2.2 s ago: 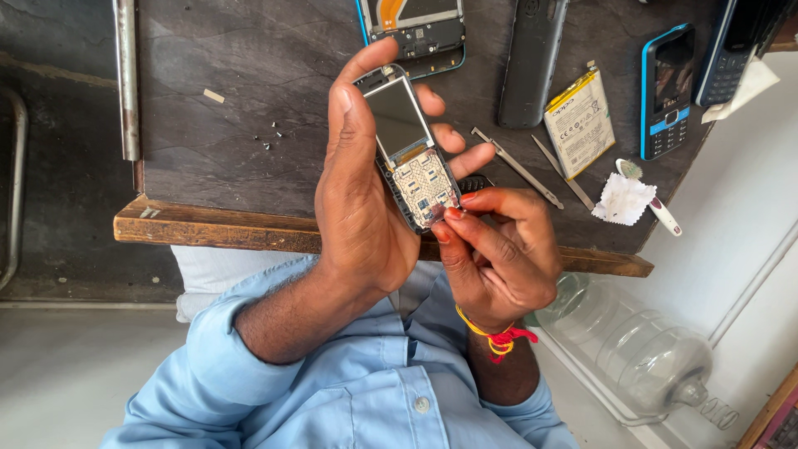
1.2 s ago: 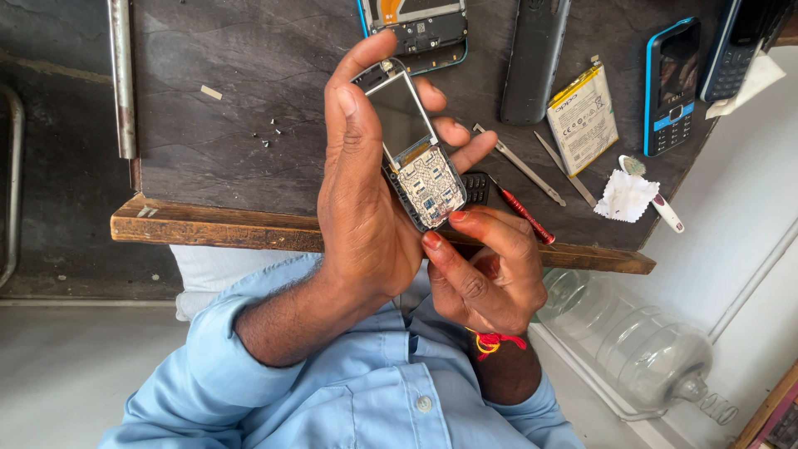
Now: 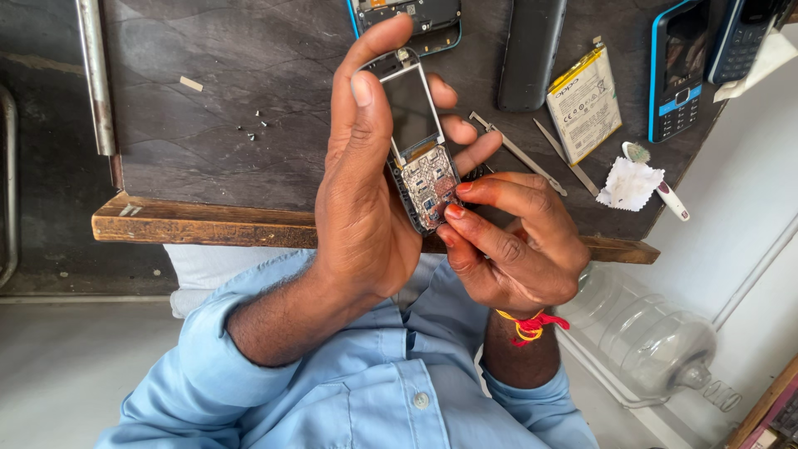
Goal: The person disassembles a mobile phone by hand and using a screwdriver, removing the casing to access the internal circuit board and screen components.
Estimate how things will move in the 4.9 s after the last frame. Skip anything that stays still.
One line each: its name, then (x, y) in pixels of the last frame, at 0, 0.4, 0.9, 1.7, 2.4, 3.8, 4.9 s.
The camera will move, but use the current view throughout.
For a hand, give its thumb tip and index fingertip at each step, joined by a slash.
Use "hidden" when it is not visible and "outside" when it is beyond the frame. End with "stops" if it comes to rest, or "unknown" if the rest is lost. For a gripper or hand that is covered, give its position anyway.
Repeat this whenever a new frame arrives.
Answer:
opened keypad phone with exposed screen and circuit board: (416, 143) (417, 140) (424, 139) (428, 131) (436, 133) stops
left hand: (346, 89)/(392, 37) (367, 85)/(405, 39) (399, 96)/(411, 42) (447, 126)/(430, 58) (475, 144)/(442, 51) (440, 117)/(397, 15) (419, 115)/(383, 25)
right hand: (440, 227)/(454, 207) (428, 220)/(445, 208) (438, 223)/(466, 181) (441, 201)/(467, 144) (449, 202)/(489, 142) (489, 208)/(523, 173) (450, 209)/(454, 211)

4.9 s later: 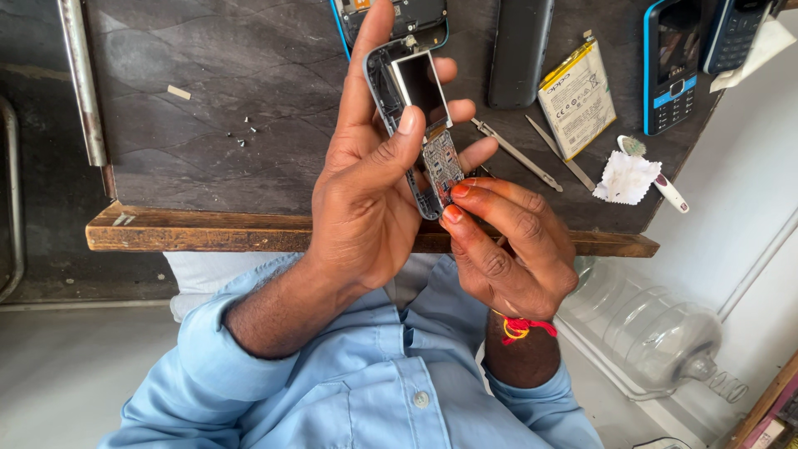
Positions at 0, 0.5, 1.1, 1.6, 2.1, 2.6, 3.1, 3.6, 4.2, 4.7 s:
left hand: (407, 117)/(371, 28) (386, 109)/(365, 38) (399, 113)/(375, 48) (408, 120)/(376, 49) (409, 118)/(376, 54) (409, 116)/(378, 49) (373, 99)/(404, 53) (378, 100)/(399, 54) (377, 102)/(399, 53) (387, 107)/(399, 58)
right hand: (444, 210)/(447, 212) (440, 213)/(442, 220) (427, 214)/(426, 216) (430, 221)/(433, 227) (427, 214)/(425, 222) (436, 210)/(440, 210) (431, 218)/(455, 205) (436, 218)/(458, 194) (449, 216)/(467, 205) (428, 242)/(433, 224)

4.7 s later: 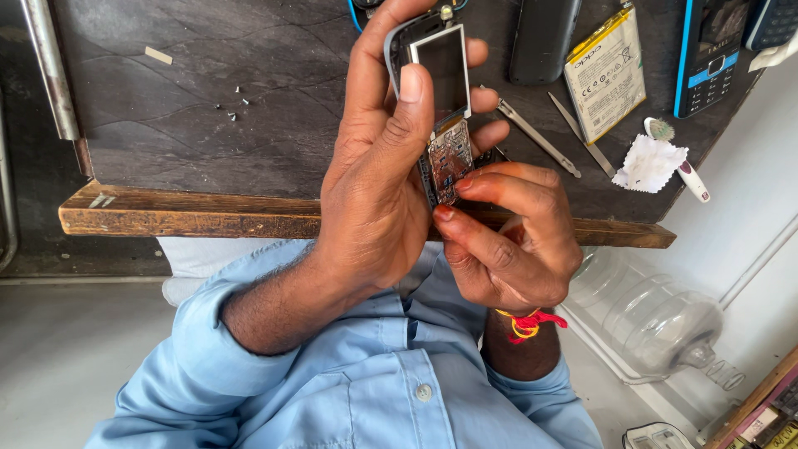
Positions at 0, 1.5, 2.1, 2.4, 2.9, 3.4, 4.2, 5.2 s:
opened keypad phone with exposed screen and circuit board: (444, 116) (438, 119) (446, 129) (445, 129) (443, 127) (442, 125) (443, 127) (445, 136)
left hand: (403, 77)/(418, 19) (393, 84)/(405, 23) (403, 93)/(411, 42) (402, 93)/(410, 47) (400, 94)/(407, 44) (401, 95)/(405, 38) (396, 87)/(409, 40) (391, 93)/(410, 25)
right hand: (439, 231)/(446, 212) (461, 223)/(477, 213) (459, 222)/(478, 208) (459, 225)/(471, 214) (451, 220)/(462, 217) (447, 223)/(457, 219) (455, 221)/(464, 223) (450, 226)/(473, 238)

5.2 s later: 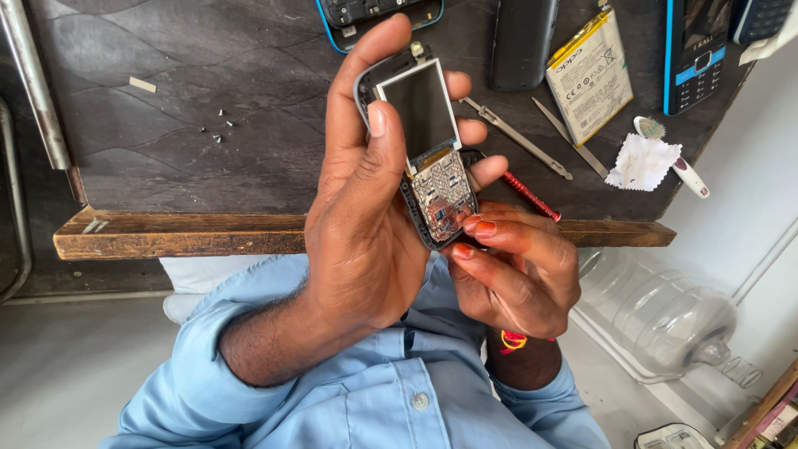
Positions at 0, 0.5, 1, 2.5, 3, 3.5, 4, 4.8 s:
opened keypad phone with exposed screen and circuit board: (428, 150) (437, 149) (439, 156) (446, 149) (459, 144) (464, 162) stops
left hand: (367, 113)/(386, 43) (381, 122)/(395, 48) (387, 122)/(402, 51) (398, 125)/(404, 48) (458, 150)/(450, 74) (486, 181)/(475, 82) (418, 136)/(460, 66) (431, 128)/(444, 51)
right hand: (440, 236)/(462, 248) (444, 231)/(453, 251) (445, 245)/(448, 253) (479, 242)/(501, 179) (443, 226)/(497, 154) (457, 215)/(508, 155) (461, 216)/(528, 156) (455, 209)/(523, 157)

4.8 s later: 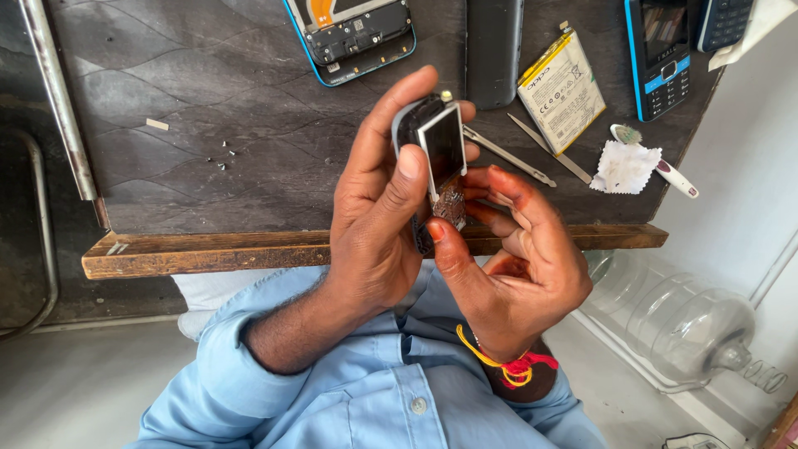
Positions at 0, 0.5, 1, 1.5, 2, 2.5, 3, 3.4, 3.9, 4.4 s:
opened keypad phone with exposed screen and circuit board: (441, 178) (421, 168) (418, 167) (418, 168) (420, 170) (419, 170) (417, 173) (417, 178) (422, 183) (426, 186)
left hand: (406, 154)/(417, 89) (374, 142)/(386, 82) (371, 139)/(373, 89) (362, 136)/(380, 85) (364, 138)/(382, 86) (365, 140)/(377, 93) (365, 143)/(375, 95) (366, 146)/(379, 99) (366, 146)/(389, 100) (380, 146)/(399, 109)
right hand: (439, 223)/(496, 173) (448, 238)/(469, 219) (445, 237)/(465, 219) (447, 237)/(465, 224) (432, 265)/(440, 256) (430, 251)/(437, 261) (422, 259)/(428, 271) (432, 258)/(437, 274) (453, 257)/(469, 247) (444, 251)/(463, 243)

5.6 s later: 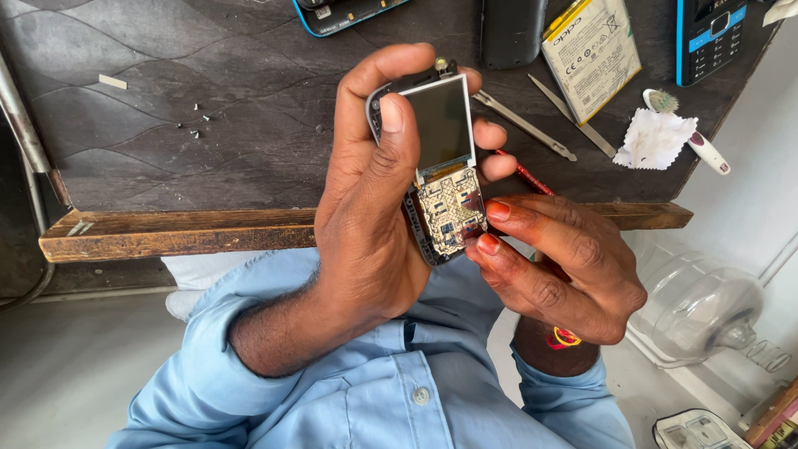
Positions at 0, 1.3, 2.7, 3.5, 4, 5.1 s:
opened keypad phone with exposed screen and circuit board: (441, 165) (423, 163) (420, 164) (417, 161) (419, 160) (430, 164)
left hand: (378, 109)/(418, 68) (343, 100)/(390, 79) (341, 125)/(389, 112) (329, 119)/(385, 103) (339, 117)/(385, 108) (349, 118)/(397, 104)
right hand: (476, 237)/(490, 238) (429, 259)/(455, 252) (454, 251)/(482, 157) (470, 233)/(478, 197) (450, 243)/(470, 178) (447, 243)/(471, 200)

